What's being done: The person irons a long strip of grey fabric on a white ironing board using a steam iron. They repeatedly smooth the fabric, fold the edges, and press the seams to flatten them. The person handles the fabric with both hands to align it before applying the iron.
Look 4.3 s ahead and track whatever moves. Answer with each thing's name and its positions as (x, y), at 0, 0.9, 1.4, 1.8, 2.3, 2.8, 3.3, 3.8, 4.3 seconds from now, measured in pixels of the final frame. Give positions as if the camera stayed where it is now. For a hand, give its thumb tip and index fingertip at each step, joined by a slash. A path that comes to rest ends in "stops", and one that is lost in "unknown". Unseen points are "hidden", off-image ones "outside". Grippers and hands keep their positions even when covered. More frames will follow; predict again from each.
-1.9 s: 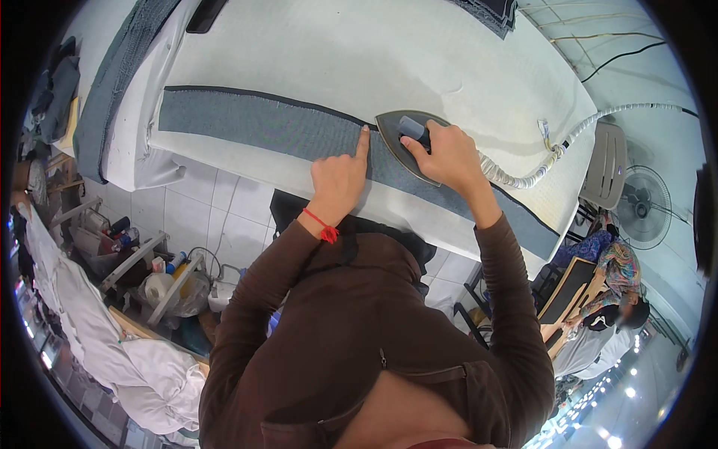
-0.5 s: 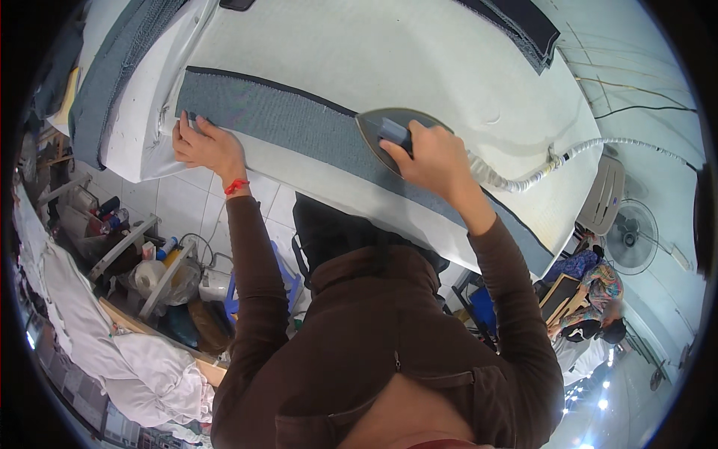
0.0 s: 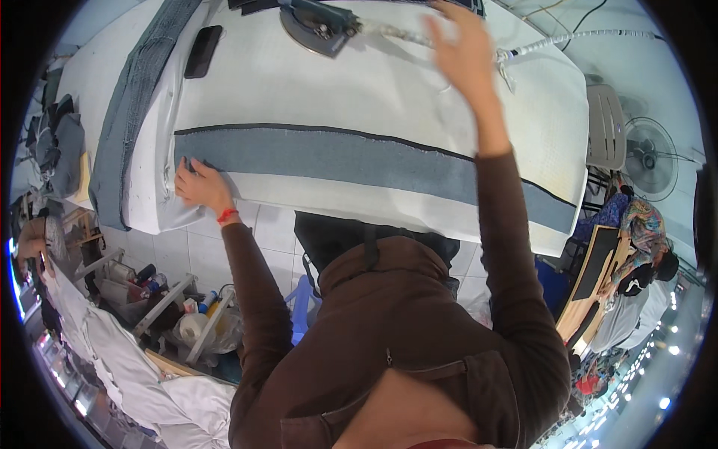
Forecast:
long grey and navy fabric strip: (365, 158) (401, 159) (450, 179) (467, 183) (478, 190) (485, 191) stops
left hand: (193, 158)/(181, 158) (173, 117)/(167, 123) (333, 141)/(334, 131) (384, 115)/(391, 102) (410, 139)/(408, 123) (430, 157)/(424, 151) (430, 154)/(426, 146) stops
right hand: (427, 25)/(440, 12) (435, 136)/(441, 129) (333, 190)/(348, 155) (484, 173)/(488, 169) (575, 214)/(577, 214) (570, 209)/(572, 210) stops

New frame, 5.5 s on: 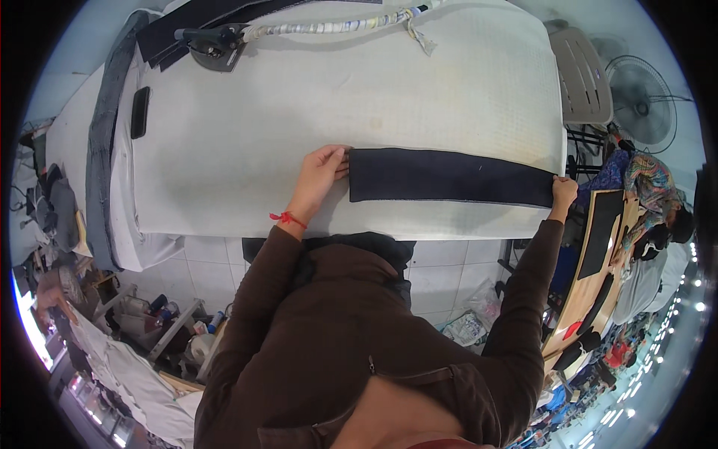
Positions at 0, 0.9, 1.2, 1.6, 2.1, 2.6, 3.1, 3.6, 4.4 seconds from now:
long grey and navy fabric strip: (454, 176) (454, 175) (473, 175) (323, 23) outside stops
left hand: (342, 148)/(351, 148) (319, 147)/(315, 143) (360, 155)/(349, 157) (140, 89)/(141, 90) (136, 75)/(120, 77) (169, 103)/(141, 106) (166, 97)/(140, 101) (93, 120)/(91, 118) (91, 120)/(92, 121)
right hand: (553, 173)/(557, 177) (556, 174)/(560, 178) (585, 172)/(588, 170) (604, 27)/(599, 22) outside (340, 171)/(341, 144) (339, 162)/(338, 136) (340, 165)/(338, 138) (342, 169)/(341, 141)

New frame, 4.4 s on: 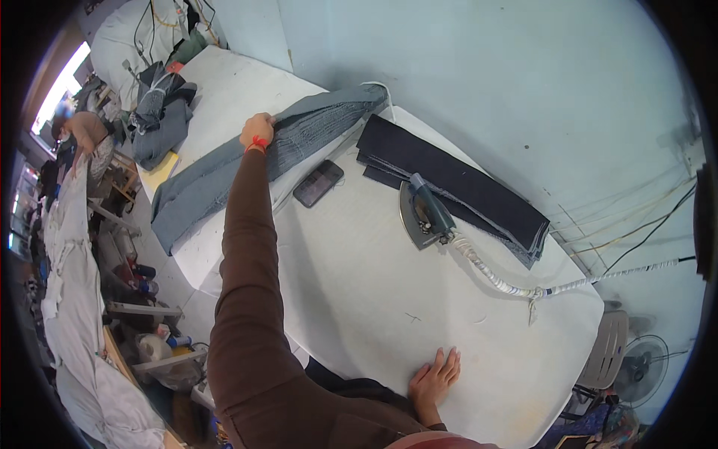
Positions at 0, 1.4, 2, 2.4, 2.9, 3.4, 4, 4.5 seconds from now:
long grey and navy fabric strip: (256, 137) (239, 137) (268, 295) (332, 333) (410, 363) (357, 342) (373, 351) (388, 329)
left hand: (274, 117)/(272, 118) (250, 116)/(247, 120) (342, 316)/(341, 313) (396, 351)/(394, 328) (372, 351)/(362, 341) (306, 283)/(305, 262) (325, 290)/(322, 279) (354, 287)/(350, 271)
right hand: (427, 367)/(443, 351) (422, 362)/(437, 346) (433, 336)/(426, 320) (480, 328)/(487, 307) (578, 402)/(599, 415) (488, 423)/(496, 425) (488, 398)/(492, 403) (509, 396)/(512, 399)

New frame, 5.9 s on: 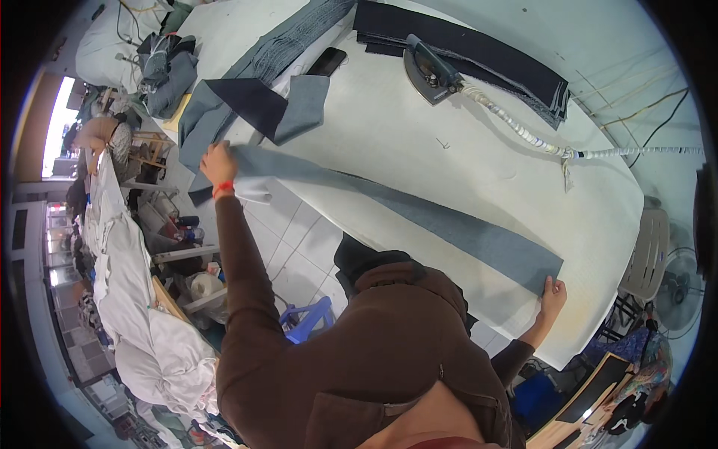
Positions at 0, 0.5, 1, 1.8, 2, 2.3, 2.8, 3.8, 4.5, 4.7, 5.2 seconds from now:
steam iron: (431, 71) (431, 71) (431, 71) (431, 71) (431, 71) (431, 71) (437, 68) (600, 276) (601, 290) stops
long grey and navy fabric strip: (359, 189) (360, 182) (400, 190) (416, 196) (423, 199) (426, 203) (424, 195) (424, 195) (446, 209) stops
long grey and navy fabric strip: (238, 99) (228, 99) (246, 67) (254, 74) stops
left hand: (226, 146)/(224, 143) (285, 133)/(267, 126) (260, 45)/(245, 47) (393, 169)/(402, 147) (401, 166)/(400, 141) (483, 231)/(494, 204) (482, 237)/(493, 222) (515, 238)/(523, 229) (539, 251)/(543, 251) (537, 256)/(544, 255) (531, 267)/(545, 258)
right hand: (549, 275)/(548, 283) (541, 265)/(541, 271) (544, 273)/(546, 281) (544, 278)/(545, 285) (547, 280)/(549, 288) (563, 276)/(564, 280) (432, 62)/(436, 43) (602, 290)/(611, 278) (552, 259)/(553, 258) (551, 264)/(551, 259) (540, 276)/(547, 262)

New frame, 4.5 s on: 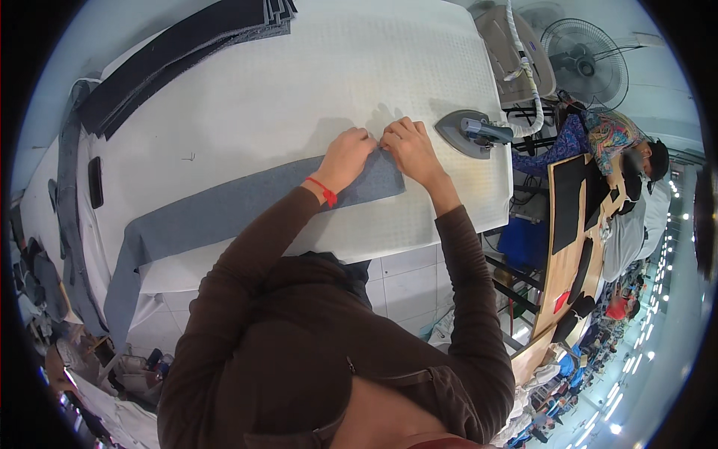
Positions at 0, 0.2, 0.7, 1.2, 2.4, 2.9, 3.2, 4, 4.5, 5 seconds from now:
steam iron: (469, 132) (469, 132) (469, 132) (469, 132) (469, 132) (464, 131) (458, 136) (408, 147) (400, 151) (381, 149)
left hand: (368, 152)/(371, 147) (367, 159)/(374, 152) (372, 172)/(379, 153) (381, 176)/(383, 150) (383, 178)/(386, 153) (382, 176)/(385, 154) (383, 177)/(386, 154) (377, 177)/(379, 154) (336, 169)/(344, 161) (335, 170)/(342, 162)
right hand: (389, 147)/(386, 145) (390, 152)/(386, 148) (392, 170)/(386, 153) (431, 145)/(439, 128) (401, 160)/(393, 148) (468, 126)/(479, 113) (462, 130)/(476, 128) (404, 141)/(423, 138) (394, 144)/(415, 142) (374, 140)/(400, 137)

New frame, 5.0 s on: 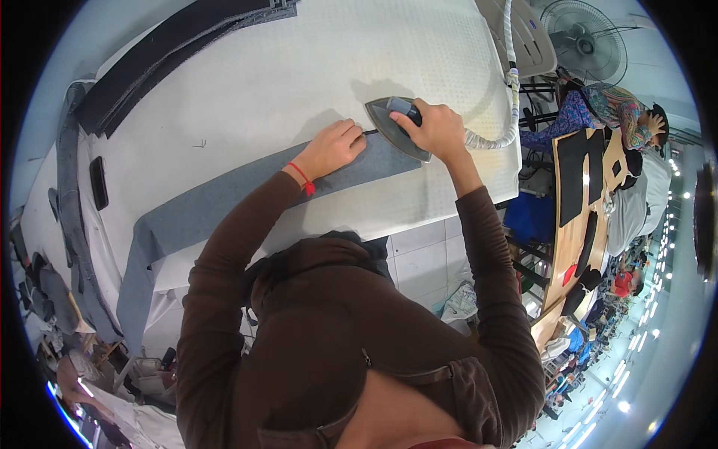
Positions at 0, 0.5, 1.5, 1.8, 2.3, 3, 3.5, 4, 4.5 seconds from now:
steam iron: (399, 125) (392, 125) (382, 125) (382, 127) (380, 128) (376, 127) (367, 135) (387, 130) (491, 103)
long grey and navy fabric strip: (254, 191) (250, 187) (256, 185) (258, 187) (257, 192) (259, 192) (266, 203) (265, 202) (290, 192)
left hand: (353, 147)/(360, 140) (337, 153)/(348, 143) (328, 152)/(340, 138) (318, 156)/(330, 141) (312, 159)/(321, 148) (315, 166)/(327, 155) (298, 173)/(312, 160) (294, 176)/(309, 162) (293, 169)/(302, 158)
right hand: (392, 116)/(416, 113) (382, 119)/(407, 115) (370, 125)/(397, 120) (369, 126)/(396, 119) (367, 131)/(395, 121) (358, 133)/(388, 123) (351, 143)/(384, 133) (374, 127)/(403, 121) (499, 84)/(517, 88)

